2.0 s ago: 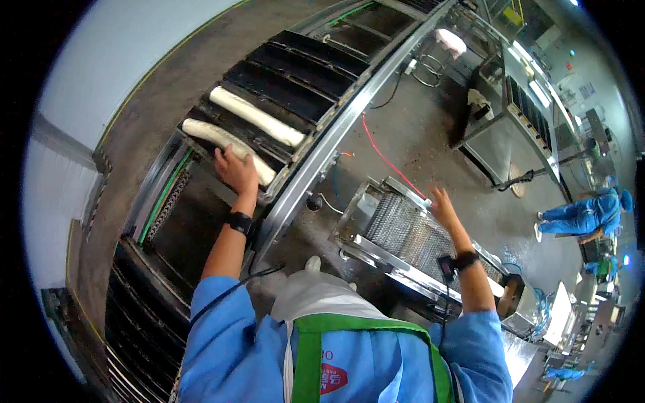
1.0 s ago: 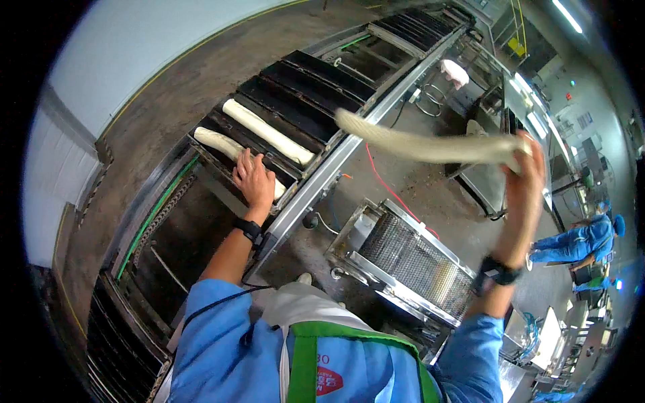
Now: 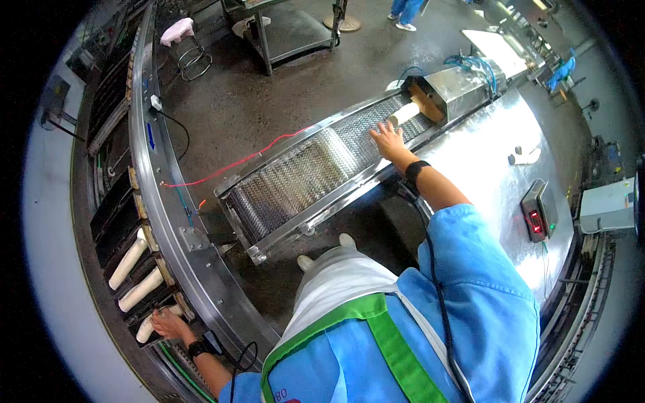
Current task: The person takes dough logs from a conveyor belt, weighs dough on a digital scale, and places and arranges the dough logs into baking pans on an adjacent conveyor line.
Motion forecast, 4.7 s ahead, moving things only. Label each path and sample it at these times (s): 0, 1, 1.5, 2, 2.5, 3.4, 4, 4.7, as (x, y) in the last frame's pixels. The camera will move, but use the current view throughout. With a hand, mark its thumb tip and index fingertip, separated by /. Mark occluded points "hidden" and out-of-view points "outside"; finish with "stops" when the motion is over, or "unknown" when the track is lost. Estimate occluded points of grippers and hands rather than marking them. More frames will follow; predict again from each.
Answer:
long pale dough log: (151, 321) (158, 338) (168, 345) stops
long pale dough log: (405, 113) (104, 187) (124, 256) stops
long pale dough log: hidden hidden hidden (409, 97) (403, 98) (150, 351) (146, 308) (137, 303)
left hand: (161, 310)/(155, 311) (169, 326)/(160, 328) (164, 313)/(153, 313) (170, 260)/(151, 258) (195, 283)/(165, 278) (230, 337)/(205, 337) (152, 295)/(149, 291) (141, 264)/(138, 266)
right hand: (382, 144)/(372, 131) (95, 110)/(101, 110) (213, 182)/(212, 180) (381, 131)/(375, 120) (384, 105)/(379, 98) (173, 309)/(172, 301) (276, 142)/(276, 147) (237, 125)/(237, 130)

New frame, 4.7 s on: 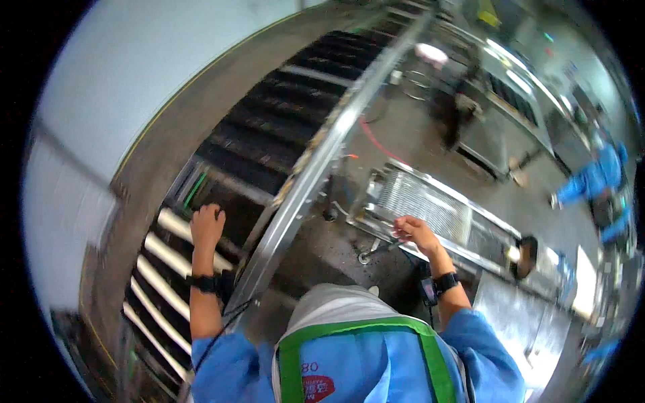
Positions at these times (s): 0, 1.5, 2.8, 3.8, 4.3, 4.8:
long pale dough log: (514, 255) (504, 232) (295, 127) (295, 120) (299, 114) (299, 114)
long pale dough log: hidden hidden (509, 226) (456, 116) (321, 103) (321, 103)
left hand: (222, 215)/(217, 210) (377, 210)/(370, 202) (328, 145)/(314, 141) (332, 129)/(327, 123) (329, 127)/(323, 121) (340, 123)/(335, 117)
right hand: (401, 222)/(396, 223) (474, 231)/(477, 220) (480, 225)/(485, 210) (501, 104)/(502, 98) (412, 150)/(411, 141) (488, 238)/(494, 224)

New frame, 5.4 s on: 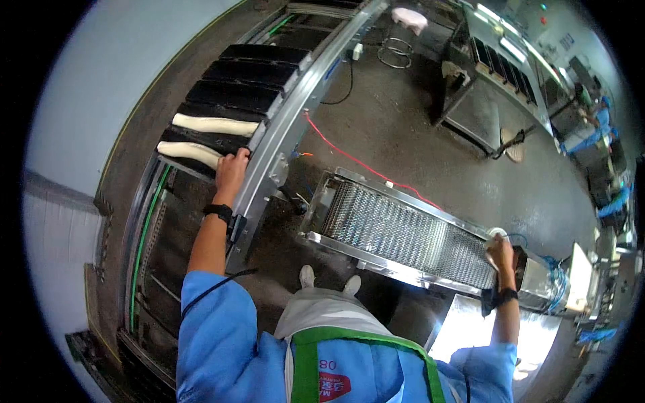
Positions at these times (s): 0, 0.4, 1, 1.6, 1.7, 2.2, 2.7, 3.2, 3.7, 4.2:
long pale dough log: (499, 247) (426, 132) (223, 106) stops
long pale dough log: hidden hidden hidden hidden (505, 266) (504, 246) (391, 63) (236, 93) stops
left hand: (245, 158)/(244, 153) (243, 163)/(243, 157) (235, 171)/(236, 163) (230, 164)/(230, 157) (230, 164)/(230, 157) (229, 174)/(227, 167) (223, 177)/(222, 169) (221, 180)/(221, 169) (249, 126)/(246, 116) (247, 116)/(240, 111)
right hand: (491, 246)/(496, 239) (549, 115)/(542, 103) (381, 178)/(382, 169) (482, 272)/(488, 260) (489, 268)/(493, 260) (496, 247)/(497, 245) (508, 56)/(500, 45) (368, 131)/(368, 116) (467, 261)/(472, 254) (491, 274)/(497, 260)

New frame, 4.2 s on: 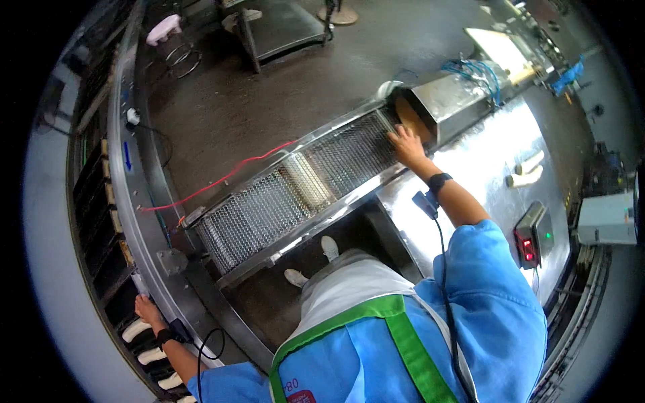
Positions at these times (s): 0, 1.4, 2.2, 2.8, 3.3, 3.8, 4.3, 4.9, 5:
long pale dough log: hidden (111, 361) (162, 395) (162, 395) (162, 395) (162, 395) (162, 395) hidden hidden
long pale dough log: hidden hidden hidden (388, 98) (377, 100) (334, 67) (64, 157) (108, 216) (110, 222)
left hand: (144, 294)/(139, 294) (143, 328)/(138, 329) (137, 235)/(136, 239) (149, 280)/(150, 285) (158, 309)/(162, 312) (161, 335)/(164, 333) (139, 285)/(136, 279) (129, 202)/(123, 201) (130, 199)/(127, 201)
right hand: (399, 150)/(390, 134) (161, 315)/(150, 309) (305, 142)/(306, 143) (350, 119)/(352, 97) (365, 121)/(364, 105) (329, 53)/(331, 46) (68, 112)/(68, 107) (246, 122)/(248, 117) (303, 116)/(304, 108)

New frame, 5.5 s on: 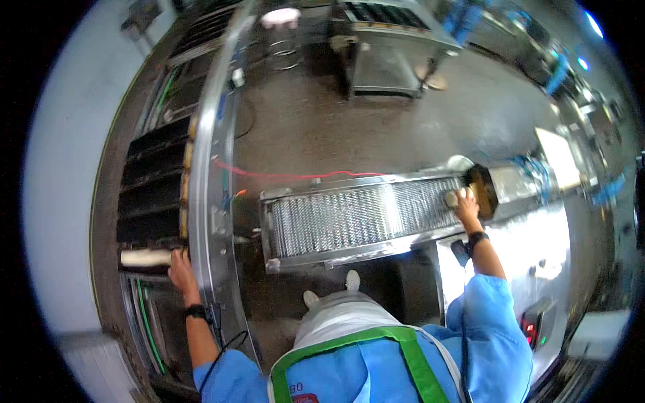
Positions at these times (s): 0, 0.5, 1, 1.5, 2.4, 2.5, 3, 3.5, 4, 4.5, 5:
long pale dough log: (461, 196) (448, 189) (132, 235) (142, 262) stops
long pale dough log: hidden hidden hidden hidden hidden (460, 189) (232, 207) (147, 254) stops
left hand: (183, 253)/(178, 251) (186, 279)/(180, 276) (188, 283)/(181, 281) (186, 278)/(180, 275) (183, 248)/(171, 234) (182, 253)/(171, 237) (184, 263)/(174, 250) (183, 281)/(176, 269) (185, 293)/(177, 283) (187, 324)/(175, 315) (192, 330)/(183, 319)
right hand: (456, 208)/(457, 191) (449, 170)/(450, 153) (142, 204)/(142, 186) (337, 203)/(335, 190) (456, 199)/(456, 194) (455, 194)/(455, 190) (359, 98)/(352, 74) (214, 218)/(207, 205) (418, 216)/(417, 201) (463, 198)/(461, 193) (458, 171)/(458, 161)

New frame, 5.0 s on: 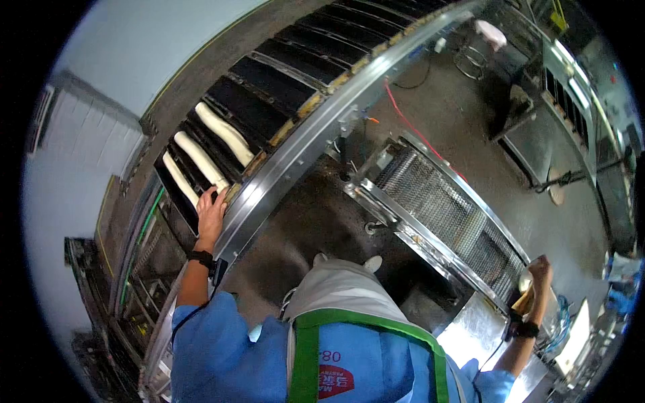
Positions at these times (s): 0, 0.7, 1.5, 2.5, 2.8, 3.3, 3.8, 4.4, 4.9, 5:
long pale dough log: (527, 280) (182, 145) (187, 168) (173, 187) (156, 196) (137, 218) (137, 218) (137, 218) hidden hidden
long pale dough log: hidden hidden hidden (537, 284) (414, 171) (116, 223) (142, 193) (153, 198) (160, 220) (160, 220)
left hand: (223, 205)/(225, 189) (191, 225)/(182, 210) (197, 184)/(191, 184) (199, 219)/(181, 211) (184, 229)/(169, 221) (169, 236)/(161, 226) (176, 221)/(174, 220) (167, 215)/(163, 208) (291, 117)/(289, 103) (347, 102)/(345, 85)
right hand: (529, 266)/(535, 258) (240, 185)/(230, 143) (471, 266)/(485, 255) (556, 279)/(567, 264) (526, 253)/(555, 194) (226, 255)/(202, 236) (367, 215)/(365, 199) (436, 200)/(433, 194) (447, 209)/(446, 199) (454, 215)/(454, 205)

